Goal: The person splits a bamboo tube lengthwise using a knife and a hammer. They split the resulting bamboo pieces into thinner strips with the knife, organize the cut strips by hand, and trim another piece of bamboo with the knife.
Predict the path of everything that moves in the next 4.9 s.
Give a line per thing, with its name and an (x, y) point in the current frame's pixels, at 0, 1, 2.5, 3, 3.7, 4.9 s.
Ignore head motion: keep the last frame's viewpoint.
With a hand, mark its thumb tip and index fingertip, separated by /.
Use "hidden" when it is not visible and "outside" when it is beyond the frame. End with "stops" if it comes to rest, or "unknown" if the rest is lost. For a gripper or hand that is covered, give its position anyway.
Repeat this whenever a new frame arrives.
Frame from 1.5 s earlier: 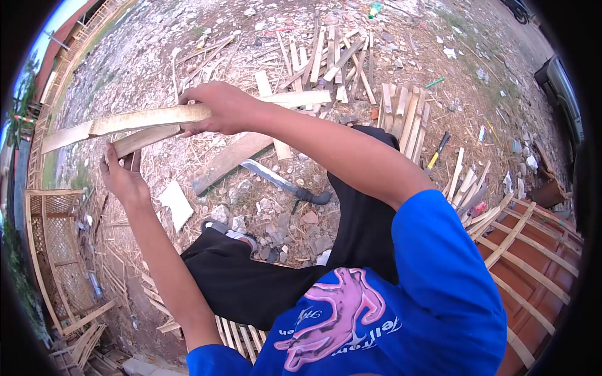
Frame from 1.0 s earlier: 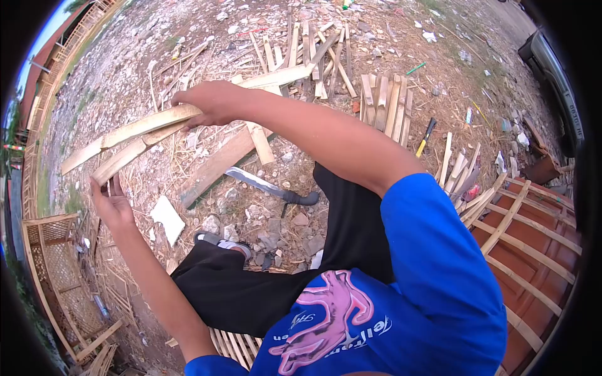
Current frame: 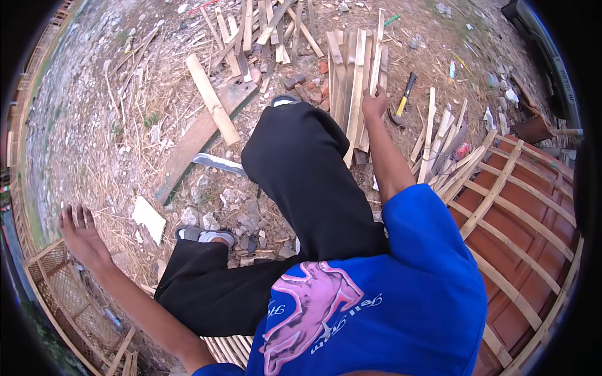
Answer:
long pale bamboo strip: (356, 97) (359, 90) (356, 94) (360, 87) (353, 85) (367, 86)
pale split bamboo strip: (377, 56) (348, 75) (369, 73) (368, 70) (363, 68) (363, 68)
left hand: (64, 215)/(65, 208) (69, 209)/(68, 204) (75, 205)/(73, 198) (77, 202)/(75, 196) stops
right hand: (364, 89)/(377, 87) (348, 129)/(357, 119) (349, 113)/(371, 105) (350, 116)/(359, 107) (344, 113)/(353, 103) (353, 105)/(354, 99)

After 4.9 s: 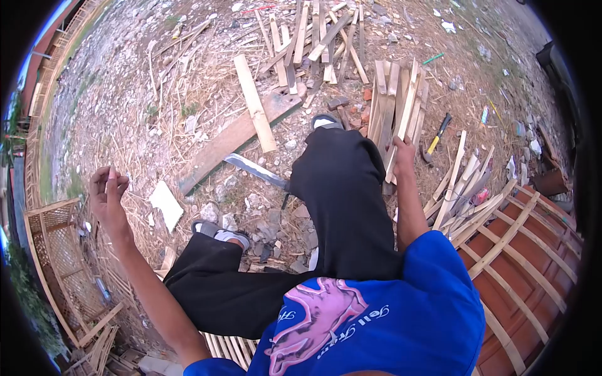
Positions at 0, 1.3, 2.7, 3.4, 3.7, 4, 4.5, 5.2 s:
long pale bamboo strip: (404, 120) (326, 29) stops
bamboo piece with brown outer side: hidden hidden hidden (154, 308) (154, 308) (158, 294) (153, 287) (97, 287)
left hand: (111, 174)/(109, 168) (125, 178)/(122, 172) (156, 198)/(149, 188) (134, 199)/(127, 186) (133, 268)/(130, 267) (182, 291)/(180, 297) (162, 286)/(164, 286) (84, 292)/(84, 293)
right hand: (392, 137)/(393, 132) (328, 83)/(324, 68) (267, 267)/(253, 261) (291, 257)/(257, 255) (287, 255)/(253, 251) (282, 252)/(250, 246) (278, 241)/(253, 229) (254, 230)/(230, 216)

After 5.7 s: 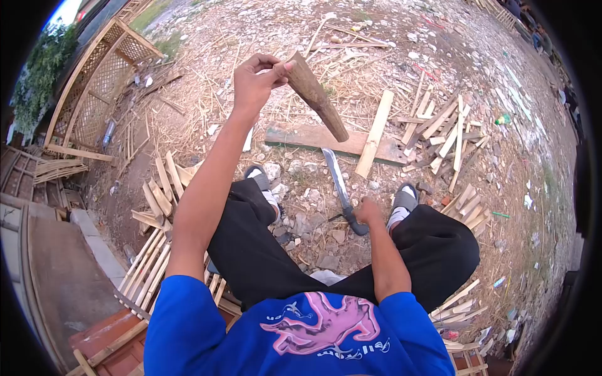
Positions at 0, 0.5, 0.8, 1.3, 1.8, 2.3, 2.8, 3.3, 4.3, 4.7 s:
machete with black handle: (340, 191) (340, 186) (341, 185) (341, 190) (341, 190) (341, 190) (341, 190) (339, 185) (435, 104) (370, 89)
wide curved bamboo piece: (375, 133) (375, 133) (375, 133) (374, 132) (377, 114) (334, 107) (309, 88) (308, 85) (334, 93) (344, 105)
bamboo piece with brown outer side: (316, 97) (314, 97) (307, 98) (236, 96) (269, 156) stops
left hand: (291, 64)/(280, 64) (305, 70)/(294, 70) (298, 74)/(284, 71) (220, 72)/(208, 72) (261, 92)/(256, 81) (322, 127)/(338, 97) (300, 72)/(285, 74) (302, 67)/(290, 67) (334, 73)/(322, 66) (356, 89)/(341, 83)
right hand: (354, 211)/(364, 204) (346, 220)/(359, 209) (344, 217)/(357, 209) (353, 173)/(360, 166) (367, 132)/(375, 133) (358, 117)/(361, 120) (335, 160)/(347, 153) (343, 220)/(356, 206) (439, 162)/(449, 146) (372, 152)/(379, 136)

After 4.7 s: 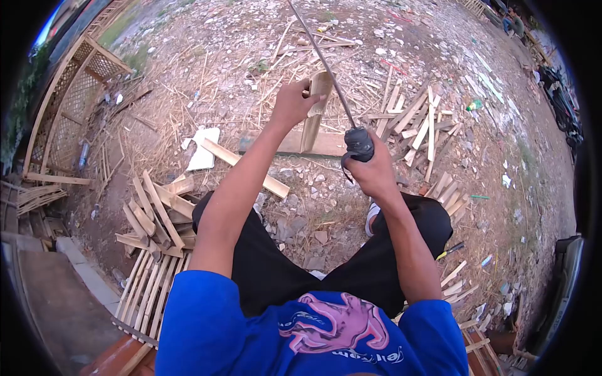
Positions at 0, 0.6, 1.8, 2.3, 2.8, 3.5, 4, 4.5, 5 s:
machete with black handle: (340, 96) (340, 99) (337, 103) (337, 102) (342, 104) (359, 101) (351, 92) (360, 109) (360, 92)
wide curved bamboo piece: (315, 111) (325, 114) (328, 115) (327, 115) (336, 118) (358, 117) (351, 104) (375, 118) (371, 100)
left hand: (326, 97)/(311, 91) (330, 101)/(316, 96) (329, 102)/(316, 97) (327, 103)/(313, 95) (334, 114)/(324, 102) (327, 127)/(318, 100) (336, 94)/(330, 93) (342, 122)/(335, 104) (347, 101)/(342, 101)
right hand: (346, 159)/(352, 143) (342, 160)/(346, 144) (335, 156)/(341, 138) (334, 156)/(341, 141) (334, 154)/(340, 140) (342, 149)/(348, 139) (339, 147)/(347, 136) (338, 157)/(348, 151) (339, 150)/(350, 143)

